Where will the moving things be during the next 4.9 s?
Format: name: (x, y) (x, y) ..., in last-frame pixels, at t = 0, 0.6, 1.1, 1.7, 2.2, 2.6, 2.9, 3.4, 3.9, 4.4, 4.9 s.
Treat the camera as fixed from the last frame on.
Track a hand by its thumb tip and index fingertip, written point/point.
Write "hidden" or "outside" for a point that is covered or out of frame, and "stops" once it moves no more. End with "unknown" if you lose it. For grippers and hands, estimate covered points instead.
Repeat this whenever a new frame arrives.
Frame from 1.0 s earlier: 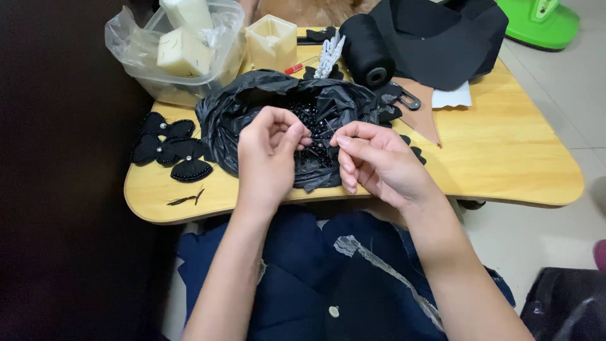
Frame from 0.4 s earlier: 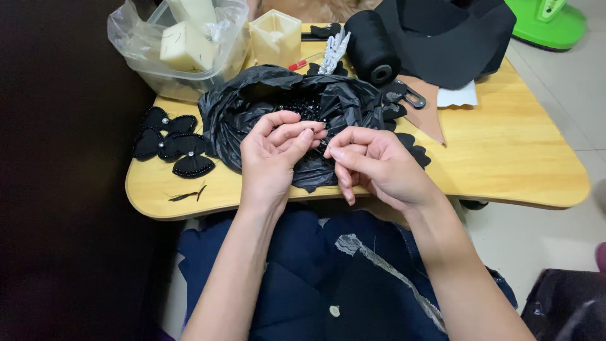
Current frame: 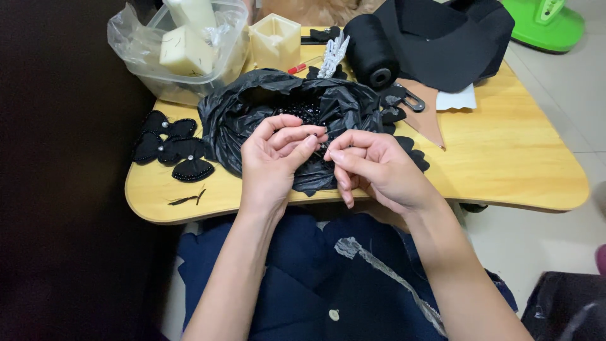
thin beading needle: (324, 145) (325, 145) (327, 147) (329, 148) (333, 138) (359, 110) stops
left hand: (315, 139)/(298, 122) (319, 142)/(310, 117) (321, 143)/(310, 117) (324, 146)/(314, 122) (330, 148)/(316, 118) (314, 133)/(312, 129) (336, 155)/(326, 151) (279, 126)/(282, 121) (307, 145)/(301, 146) (312, 149)/(306, 132) (324, 148)/(314, 151)
right hand: (338, 154)/(328, 157) (337, 152)/(329, 155) (339, 154)/(331, 157) (340, 156)/(333, 160) (342, 145)/(334, 148) (371, 125)/(358, 117) stops

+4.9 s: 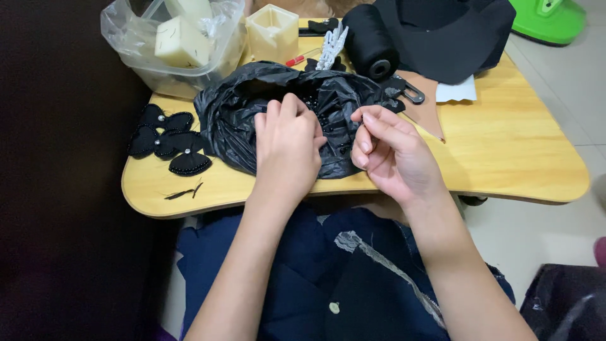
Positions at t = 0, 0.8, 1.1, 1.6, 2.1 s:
thin beading needle: (359, 101) (336, 128) (342, 122) (338, 122) (337, 128)
left hand: (323, 141)/(312, 143) (315, 110)/(315, 116) (336, 121)/(317, 109) (325, 119)/(311, 111) (327, 120)/(315, 113)
right hand: (370, 116)/(356, 111) (361, 125)/(350, 123) (353, 129)/(345, 127) (352, 132)/(344, 132) (349, 136)/(340, 135)

